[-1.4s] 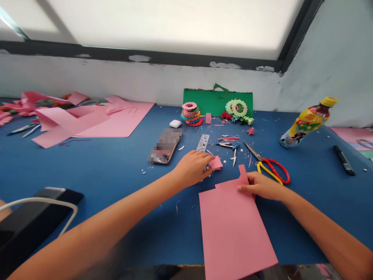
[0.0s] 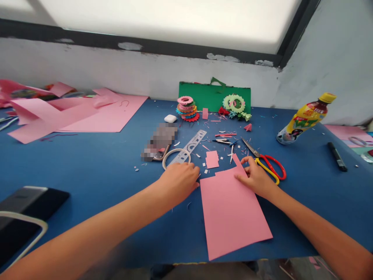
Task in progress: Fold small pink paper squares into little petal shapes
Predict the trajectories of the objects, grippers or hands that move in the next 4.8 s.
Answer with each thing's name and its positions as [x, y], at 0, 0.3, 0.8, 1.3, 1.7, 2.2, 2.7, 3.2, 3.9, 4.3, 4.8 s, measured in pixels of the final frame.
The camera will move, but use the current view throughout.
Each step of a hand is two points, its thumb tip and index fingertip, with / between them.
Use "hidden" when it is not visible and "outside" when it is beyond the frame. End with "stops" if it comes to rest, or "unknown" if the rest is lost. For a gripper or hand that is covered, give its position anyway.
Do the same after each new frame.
clear plastic stencil ruler: [190, 147] [193, 144] [192, 144] [224, 177] [222, 172] [218, 171] [218, 171] [218, 171] [217, 170] [214, 170] [206, 170]
blue and silver drawing compass with pen: [230, 143] [230, 143] [230, 143] [230, 143] [230, 143] [230, 143] [230, 143] [230, 143] [224, 141] [225, 140] [202, 153]
left hand: [197, 182]/[193, 178] [193, 160]/[185, 155] [188, 153]/[183, 145] [220, 187]/[218, 185] [224, 201]/[225, 183] [224, 200]/[225, 182] [224, 199]/[225, 182] [224, 199]/[225, 181] [223, 196]/[222, 187] [222, 195]/[222, 188] [224, 198]/[225, 183]
right hand: [236, 175]/[240, 167] [238, 173]/[242, 164] [237, 170]/[243, 158] [236, 180]/[229, 175] [240, 177]/[231, 172] [240, 176]/[231, 172] [240, 176]/[231, 172] [240, 177]/[232, 172] [223, 143]/[221, 140] [225, 136]/[221, 132] [213, 158]/[199, 149]

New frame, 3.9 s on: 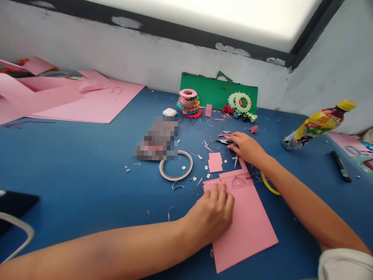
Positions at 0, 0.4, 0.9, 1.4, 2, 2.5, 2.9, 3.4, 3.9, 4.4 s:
clear plastic stencil ruler: [232, 184] [232, 184] [223, 184] [223, 185] [219, 185] [218, 184] [215, 185] [214, 185] [211, 187] [232, 184]
blue and silver drawing compass with pen: [228, 142] [231, 142] [208, 157] [207, 158] [206, 160] [204, 161] [200, 163] [202, 162] [215, 170] [247, 139]
left hand: [228, 207]/[227, 196] [227, 205]/[226, 196] [230, 209]/[230, 191] [231, 209]/[231, 190] [232, 209]/[231, 190] [236, 212]/[230, 191] [236, 212]/[229, 191] [235, 212]/[231, 191] [231, 208]/[227, 194] [235, 213]/[231, 191]
right hand: [229, 145]/[226, 142] [233, 138]/[229, 133] [222, 164]/[206, 153] [222, 164]/[206, 155] [222, 167]/[205, 157] [221, 168]/[204, 157] [219, 169]/[203, 159] [217, 167]/[203, 158] [207, 173]/[207, 165] [233, 149]/[226, 154]

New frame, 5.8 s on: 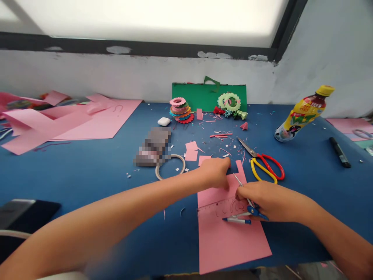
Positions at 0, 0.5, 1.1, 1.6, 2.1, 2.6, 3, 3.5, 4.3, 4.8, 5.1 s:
large folded pink paper sheet: [231, 218] [219, 176] [209, 179] [213, 182] [213, 182] [213, 182] [213, 182] [215, 183] [219, 191] [218, 97] [223, 171]
clear plastic stencil ruler: [224, 209] [215, 199] [215, 197] [212, 201] [215, 202] [216, 201] [216, 200] [223, 178] [230, 161] [278, 145] [243, 165]
blue and silver drawing compass with pen: [248, 213] [243, 208] [244, 205] [236, 212] [243, 213] [243, 212] [243, 212] [243, 194] [261, 182] [298, 161] [284, 183]
left hand: [227, 188]/[229, 170] [208, 160]/[205, 164] [190, 184]/[186, 190] [187, 192]/[184, 196] [194, 225]/[207, 209] [193, 226]/[206, 208] [194, 224]/[207, 209] [197, 216]/[196, 183] [188, 203]/[202, 195] [194, 93]/[195, 91] [199, 200]/[209, 194]
right hand: [252, 213]/[248, 208] [245, 207]/[239, 203] [250, 199]/[229, 190] [241, 200]/[229, 204] [243, 204]/[244, 209] [242, 203]/[243, 209] [242, 202]/[243, 207] [242, 192]/[247, 191] [255, 180]/[266, 180] [286, 162]/[305, 162] [271, 184]/[286, 177]

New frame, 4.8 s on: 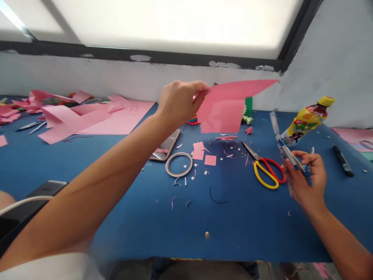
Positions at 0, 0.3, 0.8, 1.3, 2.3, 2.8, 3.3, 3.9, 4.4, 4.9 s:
large folded pink paper sheet: [227, 103] [228, 169] [224, 189] [222, 168] stops
clear plastic stencil ruler: [280, 148] [247, 165] [237, 165] [232, 178] [224, 201] stops
blue and silver drawing compass with pen: [298, 163] [284, 182] [265, 185] [257, 191] [246, 209] [244, 207] [244, 206] [244, 206] [249, 195] [211, 168]
left hand: [207, 99]/[207, 96] [205, 193]/[214, 189] [211, 178]/[216, 175] [212, 162]/[216, 157] [213, 228]/[219, 206] [213, 228]/[219, 205] [213, 227]/[219, 205] [213, 228]/[219, 205] [214, 226]/[219, 205] [213, 229]/[219, 206]
right hand: [287, 163]/[305, 164] [272, 183]/[286, 177] [258, 189]/[267, 183] [254, 194]/[258, 187] [252, 202]/[244, 206] [248, 200]/[242, 203] [246, 198]/[242, 203] [246, 198]/[242, 202] [244, 190]/[243, 189] [206, 165]/[203, 177]

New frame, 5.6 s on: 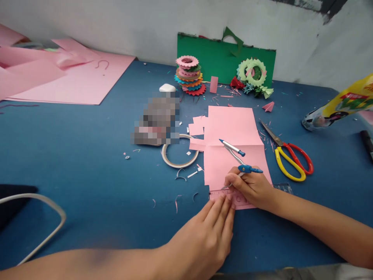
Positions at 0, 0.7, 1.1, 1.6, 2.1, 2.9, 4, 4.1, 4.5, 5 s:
clear plastic stencil ruler: [244, 198] [244, 198] [244, 197] [244, 198] [281, 191] [243, 198] stops
blue and silver drawing compass with pen: [240, 162] [240, 162] [241, 161] [241, 163] [228, 171] [242, 170] [246, 164] stops
right hand: [229, 176]/[226, 187] [229, 176]/[226, 187] [230, 174]/[227, 186] [227, 177]/[224, 186] [216, 188]/[217, 195] [231, 181]/[232, 191] [236, 175]/[234, 188] stops

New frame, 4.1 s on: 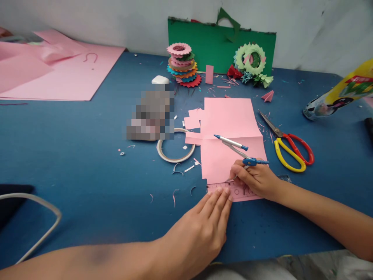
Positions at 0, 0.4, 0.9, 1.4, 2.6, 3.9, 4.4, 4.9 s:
large folded pink paper sheet: [232, 145] [232, 145] [232, 145] [232, 145] [231, 146] [183, 156] [165, 171] [172, 170]
clear plastic stencil ruler: [244, 189] [243, 189] [244, 189] [242, 190] [248, 208] [253, 184] [255, 186] [249, 185]
blue and silver drawing compass with pen: [243, 156] [244, 155] [244, 157] [243, 159] [291, 222] [300, 213] [306, 212] [295, 208]
right hand: [233, 167]/[231, 180] [233, 167]/[233, 180] [233, 169]/[233, 181] [234, 172]/[233, 181] [278, 219]/[288, 211] [287, 196]/[296, 201] [287, 195]/[296, 200] [280, 191]/[286, 195]

